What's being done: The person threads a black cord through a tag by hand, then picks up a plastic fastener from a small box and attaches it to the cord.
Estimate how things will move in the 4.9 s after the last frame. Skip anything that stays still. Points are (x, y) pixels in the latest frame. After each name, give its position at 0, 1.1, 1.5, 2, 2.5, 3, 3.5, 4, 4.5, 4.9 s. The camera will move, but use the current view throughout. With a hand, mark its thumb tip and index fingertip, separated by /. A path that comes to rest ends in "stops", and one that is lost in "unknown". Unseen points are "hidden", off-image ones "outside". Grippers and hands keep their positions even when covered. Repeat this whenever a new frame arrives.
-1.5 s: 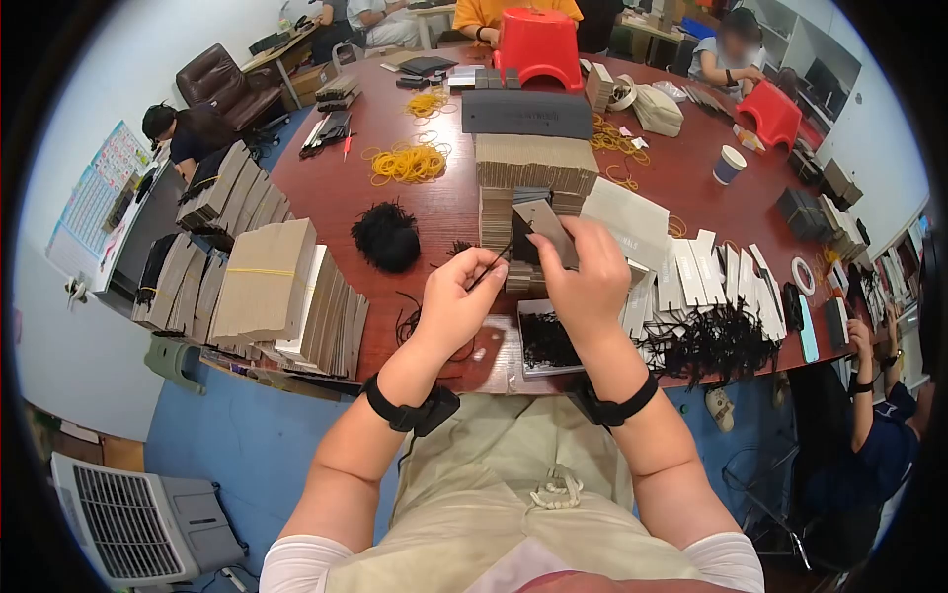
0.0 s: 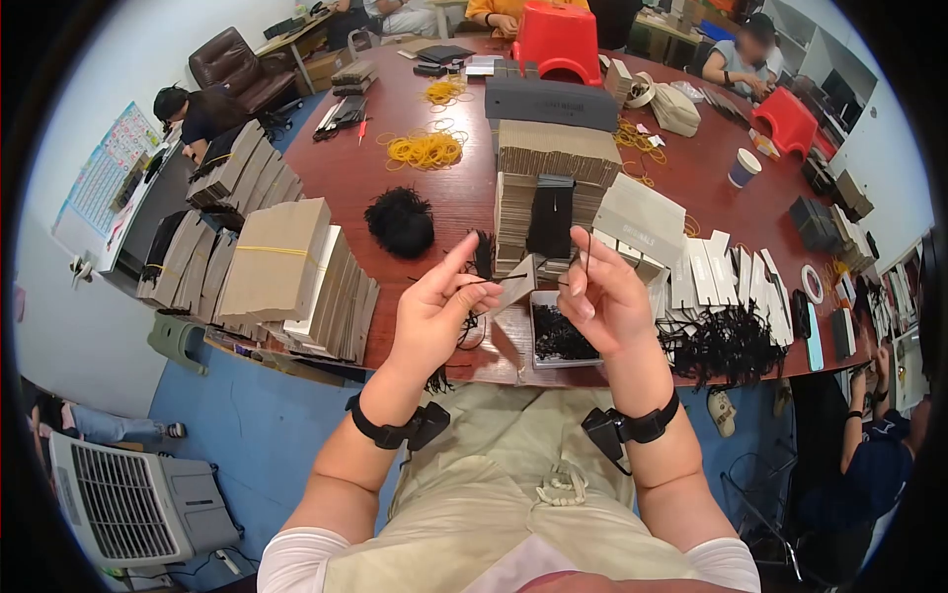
grey and black hang tag: (514, 282) (518, 291) (520, 295) (527, 340) (564, 343) (719, 274) stops
black cord: (570, 262) (531, 295) (550, 304) (546, 339) (565, 330) (738, 327) hidden hidden hidden hidden
black cord: hidden hidden hidden hidden hidden hidden (554, 335) (609, 276) (544, 322) (536, 320)
left hand: (480, 287)/(475, 240) (529, 338)/(517, 290) (522, 341)/(517, 292) (519, 352)/(539, 317) (547, 354)/(568, 314) (484, 347)/(475, 338) (549, 339)/(549, 332) (452, 292)/(453, 296) (532, 320)/(544, 321) (528, 308)/(539, 319)
right hand: (596, 259)/(569, 230) (535, 289)/(533, 290) (588, 279)/(578, 271) (563, 344)/(582, 361) (568, 339)/(575, 341) (758, 299)/(760, 309) (574, 344)/(570, 321) (678, 266)/(662, 260) (567, 331)/(561, 315) (552, 339)/(543, 323)

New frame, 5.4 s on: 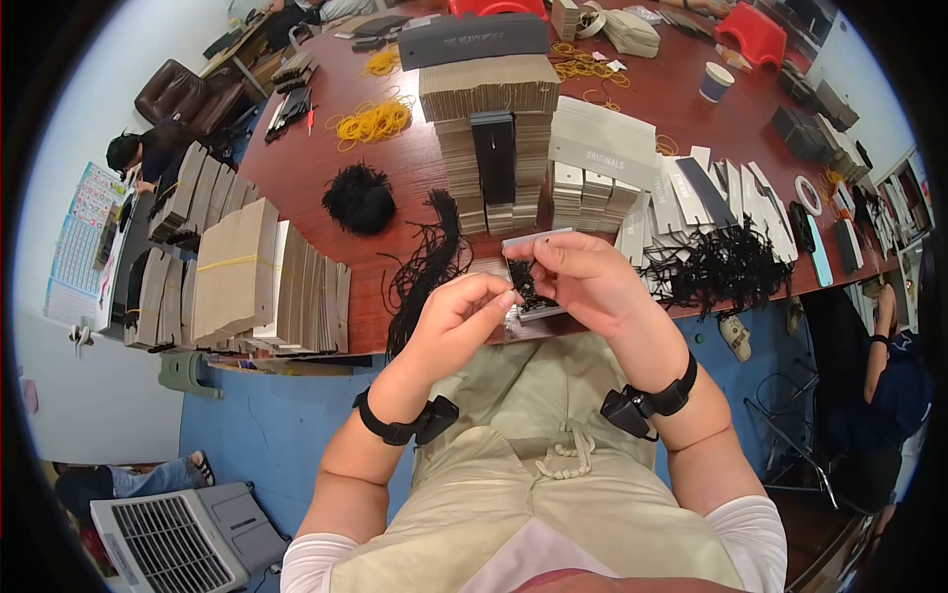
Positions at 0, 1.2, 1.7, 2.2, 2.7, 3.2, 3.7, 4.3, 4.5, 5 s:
black cord: (526, 279) (508, 272) (515, 277) (522, 276) (516, 275) (528, 303) (511, 282) (512, 256) (504, 256) (504, 277)
small black plastic fastener: hidden hidden (549, 256) (533, 272) (521, 271) hidden hidden (505, 270) (501, 271) (503, 280)
left hand: (505, 303)/(513, 299) (506, 284)/(507, 284) (509, 284)/(512, 284) (514, 288)/(514, 285) (509, 288)/(515, 288) (520, 305)/(526, 307) (499, 285)/(495, 273) (494, 282)/(490, 270) (493, 288)/(493, 279) (491, 294)/(492, 282)
right hand: (543, 246)/(522, 251) (545, 290)/(543, 284) (550, 255)/(550, 257) (540, 264)/(536, 274) (535, 280)/(519, 262) (532, 290)/(527, 288) (499, 313)/(501, 305) (512, 275)/(514, 271) (517, 269)/(518, 266) (517, 281)/(531, 274)

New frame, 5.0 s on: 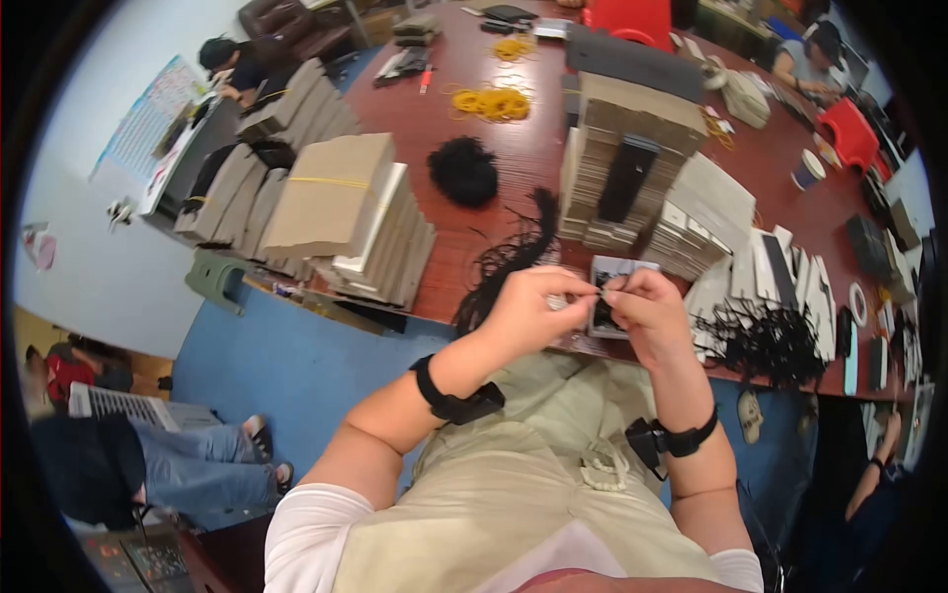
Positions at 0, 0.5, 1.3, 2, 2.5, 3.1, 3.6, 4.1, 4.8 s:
black cord: (601, 289) (628, 278) (599, 284) (590, 292) (594, 304) (607, 300) (617, 259) (626, 185) (600, 208)
left hand: (585, 301)/(589, 290) (589, 292)/(584, 286) (582, 275)/(582, 280) (578, 281)/(580, 293) (575, 297)/(564, 315) (603, 288)/(599, 315) (604, 255)/(601, 283) (616, 202)/(613, 228) (583, 222)/(587, 246)
right hand: (613, 297)/(626, 295) (610, 295)/(617, 294) (604, 299)/(599, 282) (603, 297)/(602, 296) (621, 303)/(620, 303) (716, 232)/(727, 202) (659, 218)/(662, 217) (625, 204)/(670, 182) (649, 198)/(667, 191)

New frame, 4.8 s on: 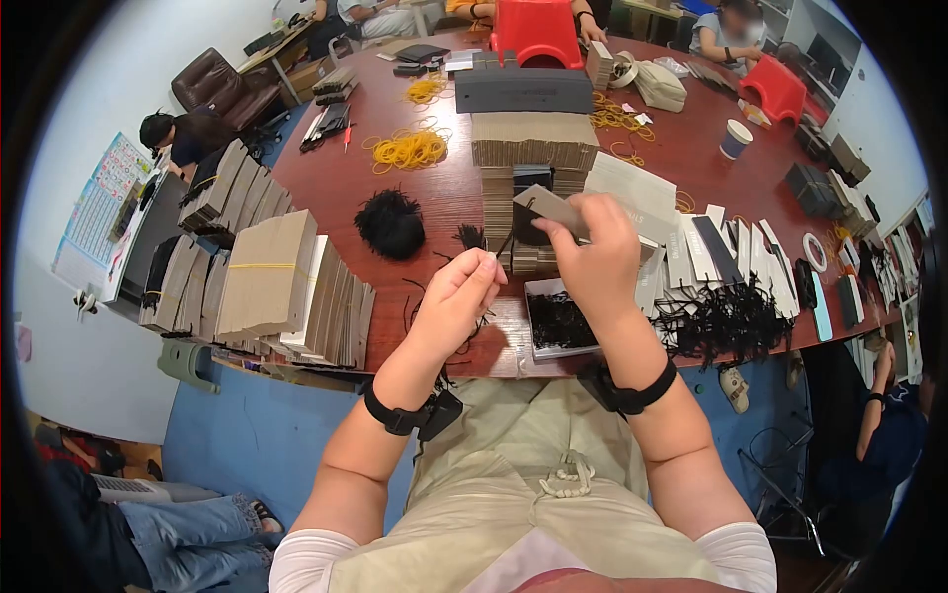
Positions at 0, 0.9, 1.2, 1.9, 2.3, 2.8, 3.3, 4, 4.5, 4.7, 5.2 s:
black cord: (507, 242) (502, 270) (543, 266) (520, 285) (540, 301) (525, 332) (680, 305) hidden hidden hidden hidden
grey paper hang tag: (552, 211) (508, 276) (522, 290) (499, 340) (505, 324) (502, 333) (621, 285) hidden hidden hidden hidden
left hand: (492, 260)/(502, 280) (487, 286)/(504, 292) (476, 290)/(484, 280) (508, 336)/(505, 273) (513, 347)/(514, 302) (513, 344)/(519, 308) (532, 336)/(532, 283) (517, 337)/(520, 311) (475, 322)/(472, 312) (489, 332)/(485, 318) (501, 302)/(499, 295)
right hand: (552, 220)/(568, 209) (551, 200)/(542, 216) (594, 227)/(562, 205) (518, 287)/(510, 279) (572, 262)/(569, 262) (539, 337)/(565, 358) (677, 297)/(678, 295) (725, 272)/(738, 263) (738, 258)/(744, 257) (661, 278)/(666, 275) (515, 316)/(512, 292)

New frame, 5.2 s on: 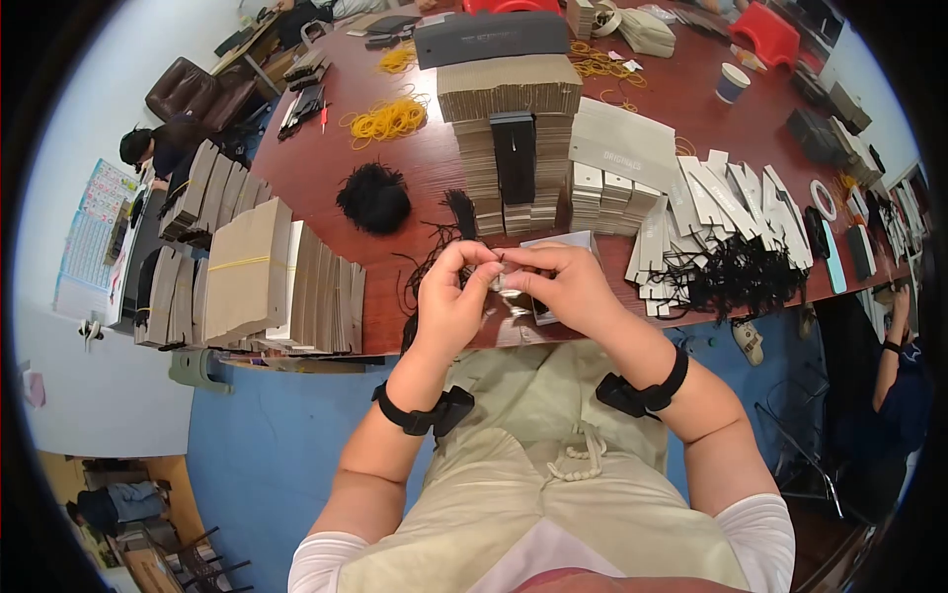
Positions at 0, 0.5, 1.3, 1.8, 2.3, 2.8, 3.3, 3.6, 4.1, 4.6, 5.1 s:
black cord: (499, 261) (573, 213) (541, 260) (548, 262) (561, 268) (532, 252) (522, 254) (520, 256) (526, 253) (527, 262) (525, 262)
left hand: (493, 268)/(490, 261) (476, 269)/(482, 291) (514, 330)/(530, 253) (531, 355)/(549, 288) (532, 353)/(549, 307) (504, 257)/(520, 246) (511, 271)/(512, 272) (508, 271)/(509, 271) (515, 269)/(516, 271) stops
right hand: (509, 282)/(504, 257) (605, 186)/(600, 186) (552, 251)/(533, 245) (563, 242)/(555, 250) (570, 238)/(568, 219) (533, 260)/(533, 219) (559, 279)/(552, 274) (558, 273)/(553, 270) (559, 263)/(557, 247) (556, 264)/(561, 249) (555, 268)/(563, 260)

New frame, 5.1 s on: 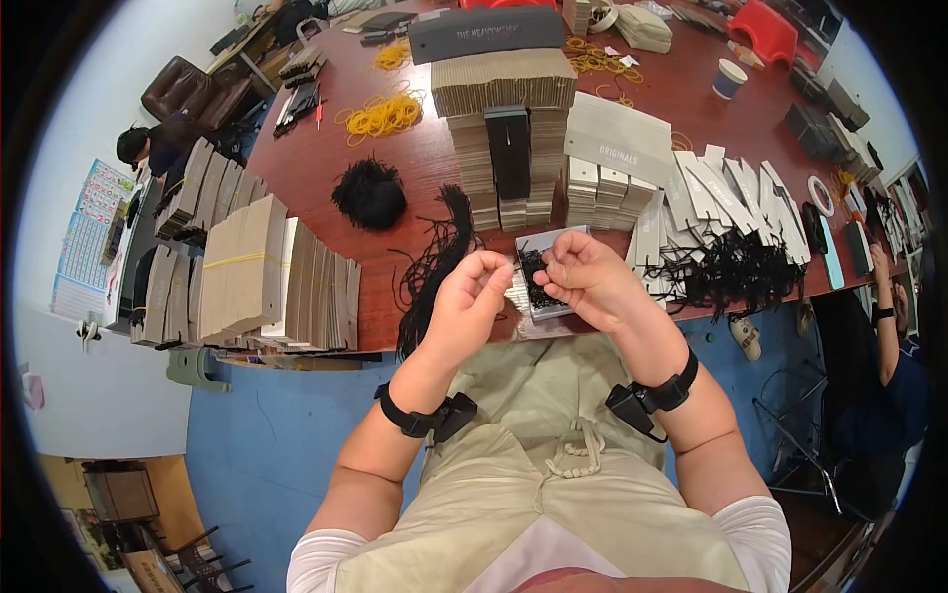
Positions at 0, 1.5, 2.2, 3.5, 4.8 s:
black cord: (520, 256) (514, 258) (513, 257) (512, 279) (542, 247)
small black plastic fastener: (541, 262) (525, 258) (520, 258) (523, 274) (521, 268)
left hand: (508, 271)/(509, 272) (501, 261)/(505, 263) (502, 259)/(505, 261) (501, 296)/(494, 291) (511, 282)/(513, 269)
right hand: (551, 263)/(559, 255) (537, 258)/(550, 251) (530, 257)/(542, 252) (531, 277)/(528, 271) (535, 267)/(544, 263)

